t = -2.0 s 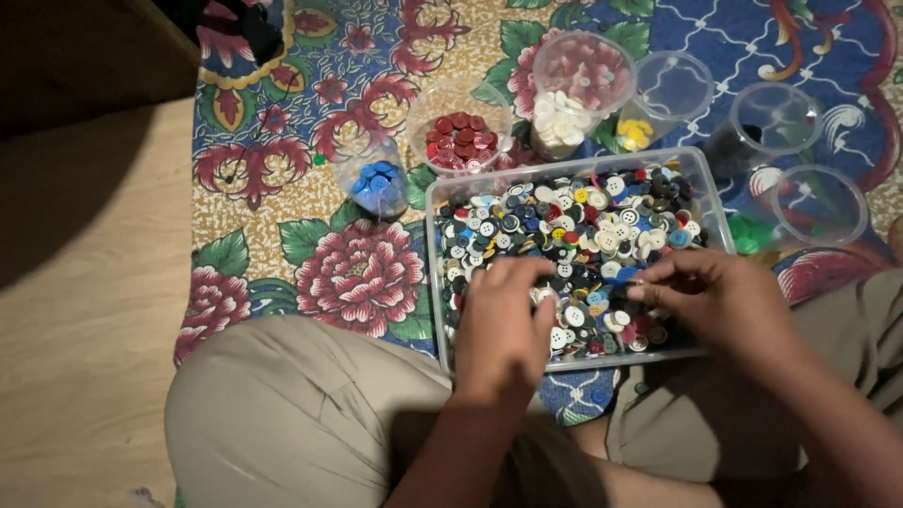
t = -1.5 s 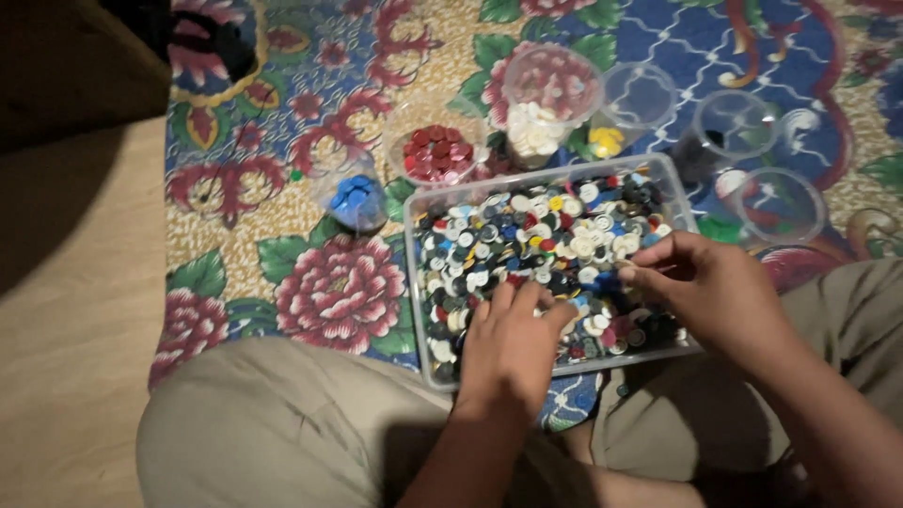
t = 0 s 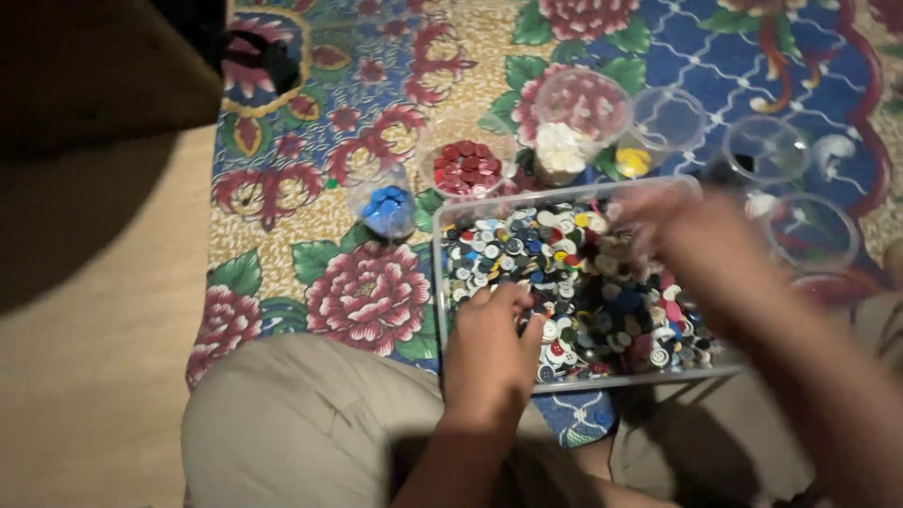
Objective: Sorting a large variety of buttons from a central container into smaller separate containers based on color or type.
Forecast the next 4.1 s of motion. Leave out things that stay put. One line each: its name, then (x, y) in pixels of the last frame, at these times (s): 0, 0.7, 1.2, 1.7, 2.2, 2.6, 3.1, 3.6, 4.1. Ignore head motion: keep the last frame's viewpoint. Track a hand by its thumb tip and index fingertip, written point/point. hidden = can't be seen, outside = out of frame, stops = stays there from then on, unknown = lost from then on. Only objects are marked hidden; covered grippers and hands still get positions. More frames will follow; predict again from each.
left hand: (533, 324)/(527, 309) (519, 341)/(535, 330) (535, 339)/(537, 332) (539, 352)/(547, 318) (530, 310)/(537, 303) (523, 286)/(528, 272) (525, 289)/(525, 276) (525, 286)/(525, 275) (521, 281)/(522, 272)
right hand: (662, 231)/(618, 220) (643, 328)/(635, 320) (651, 314)/(629, 303) (635, 324)/(613, 314) (572, 358)/(570, 342) (628, 302)/(631, 327) (596, 246)/(603, 249) (624, 321)/(616, 306) (617, 319)/(612, 317)

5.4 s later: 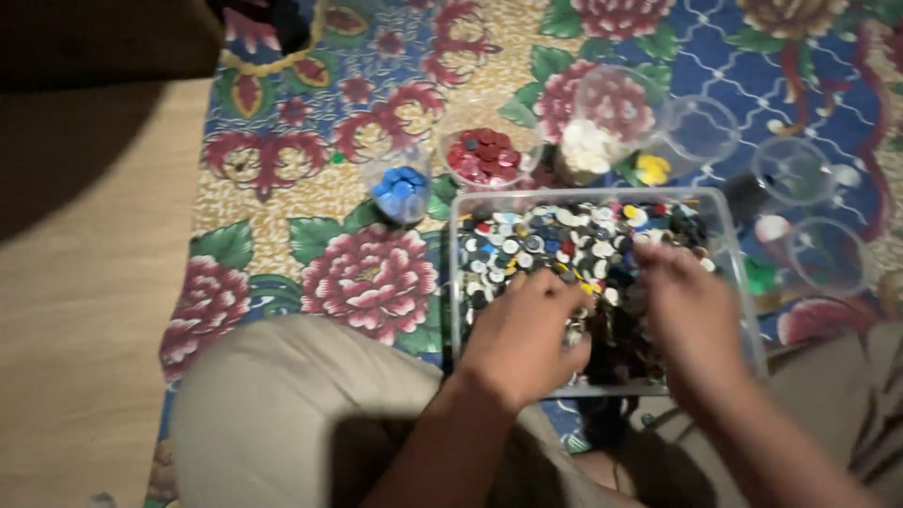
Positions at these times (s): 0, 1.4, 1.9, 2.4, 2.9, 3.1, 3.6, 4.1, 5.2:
small yellow button: hidden (668, 287) (719, 312) (667, 352) (669, 347) (663, 353) (643, 359) hidden hidden
small yellow button: hidden hidden hidden hidden (590, 328) (592, 344) (639, 364) (676, 316) hidden
left hand: (577, 342)/(585, 306) (605, 299)/(611, 283) (603, 283)/(604, 280) (593, 313)/(588, 305) (581, 340)/(577, 328) (582, 356)/(582, 344) (624, 377)/(637, 362) (656, 340)/(670, 313) (585, 314)/(589, 300)
right hand: (654, 274)/(636, 254) (685, 307)/(674, 286) (739, 303)/(716, 278) (680, 380)/(675, 350) (675, 369)/(682, 369) (673, 368)/(672, 369) (651, 375)/(646, 381) (686, 304)/(672, 313) (624, 316)/(621, 298)

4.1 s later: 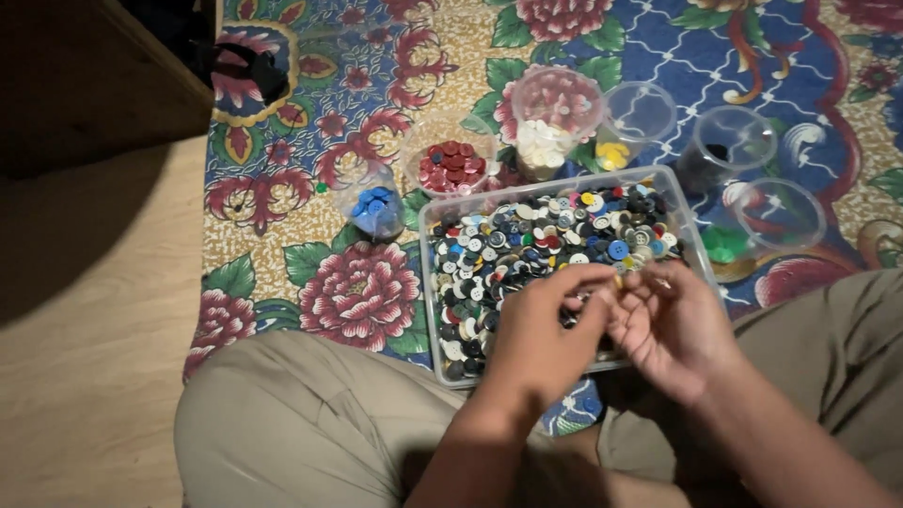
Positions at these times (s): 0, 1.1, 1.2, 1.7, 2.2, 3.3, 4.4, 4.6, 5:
small yellow button: (618, 279) hidden hidden hidden hidden hidden hidden (636, 250) hidden
left hand: (600, 304)/(614, 277) (548, 290)/(555, 278) (563, 277)/(569, 269) (561, 272)/(571, 267) (553, 268)/(558, 270) (556, 294)/(557, 290) (621, 294)/(622, 290) (603, 274)/(597, 238) (562, 312)/(556, 273)
right hand: (648, 270)/(636, 281) (600, 291)/(597, 275) (586, 299)/(580, 284) (623, 281)/(611, 265) (643, 273)/(633, 265) (600, 320)/(603, 305) (654, 286)/(640, 281) (662, 222)/(640, 211) (720, 104)/(691, 101)

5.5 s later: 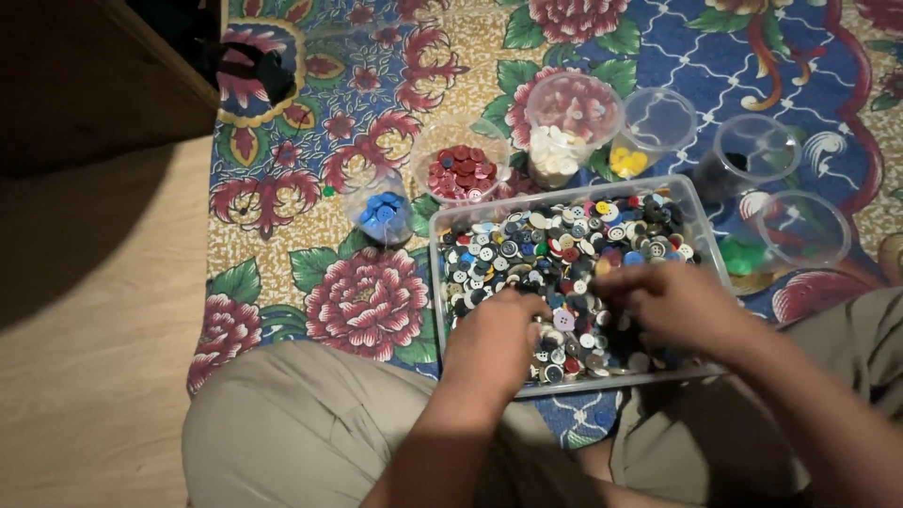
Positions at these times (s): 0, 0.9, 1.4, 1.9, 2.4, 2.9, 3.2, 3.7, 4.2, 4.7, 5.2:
large blue button: (634, 260) hidden hidden (640, 259) (622, 282) (561, 293) (493, 242) hidden hidden hidden hidden
left hand: (532, 327)/(545, 315) (567, 337)/(582, 325) (564, 338)/(577, 328) (538, 297)/(539, 277) (564, 294)/(565, 284) (549, 296)/(550, 289) (484, 257)/(482, 243) (406, 204)/(392, 192) (515, 331)/(531, 291) (510, 327)/(528, 294) (524, 332)/(539, 311)
right hand: (630, 299)/(595, 295) (631, 283)/(643, 261) (648, 265)/(659, 252) (644, 270)/(655, 278) (616, 298)/(611, 294) (594, 280)/(593, 232) (610, 261)/(614, 245) (638, 234)/(616, 224) (531, 149)/(525, 142) (594, 301)/(599, 257) (582, 326)/(569, 303)

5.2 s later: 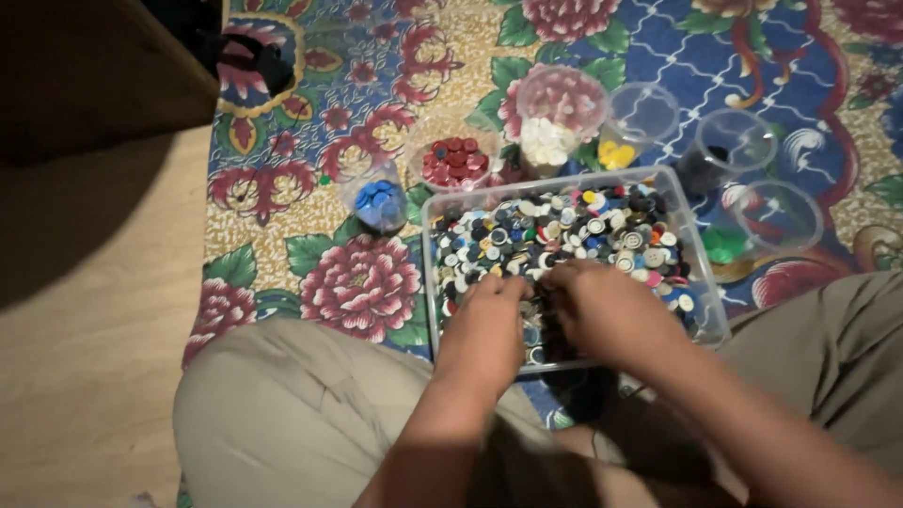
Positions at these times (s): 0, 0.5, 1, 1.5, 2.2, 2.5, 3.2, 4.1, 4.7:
red button: hidden hidden hidden hidden hidden hidden (610, 228) (590, 246) hidden
left hand: (509, 320)/(524, 300) (515, 325)/(531, 299) (512, 326)/(533, 297) (512, 321)/(533, 293) (542, 342)/(555, 279) (531, 328)/(551, 281) (560, 291)/(554, 263) (552, 300)/(543, 271) (549, 302)/(542, 280)
right hand: (564, 314)/(553, 293) (572, 319)/(529, 273) (624, 254)/(607, 214) (660, 267)/(622, 221) (676, 317)/(628, 298) (648, 268)/(624, 279) (625, 228)/(608, 223) (594, 261)/(595, 262) (510, 140)/(522, 140)

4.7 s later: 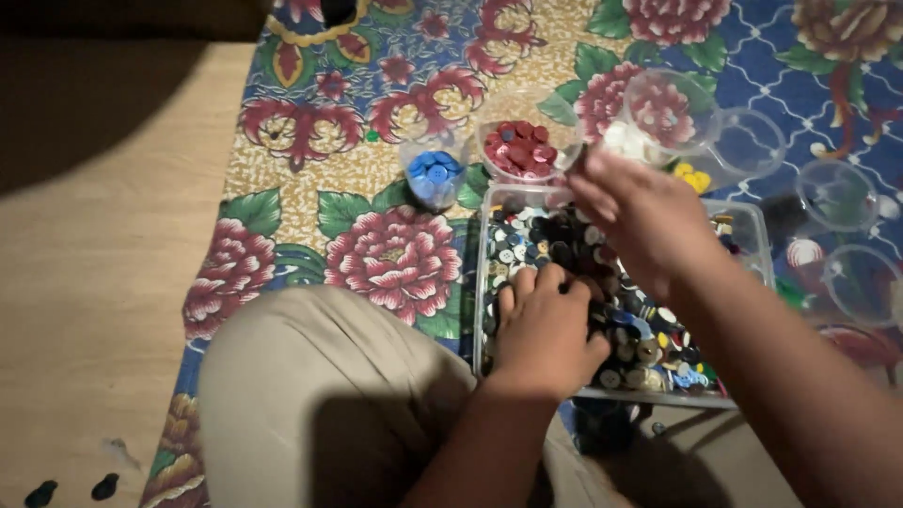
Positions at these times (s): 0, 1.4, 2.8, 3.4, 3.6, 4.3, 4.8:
blue button: hidden (632, 314) (651, 343) (629, 337) (617, 320) (540, 228) hidden
left hand: (593, 338)/(586, 310) (616, 327)/(607, 316) (641, 355)/(646, 341) (624, 345)/(625, 327) (614, 327)/(611, 311) (532, 245)/(537, 228) (439, 184)/(424, 165)
right hand: (598, 157)/(600, 157) (722, 346)/(696, 341) (663, 345)/(641, 328) (696, 310)/(713, 284) (701, 305)/(704, 294) (697, 301)/(672, 292) (569, 152)/(570, 139)

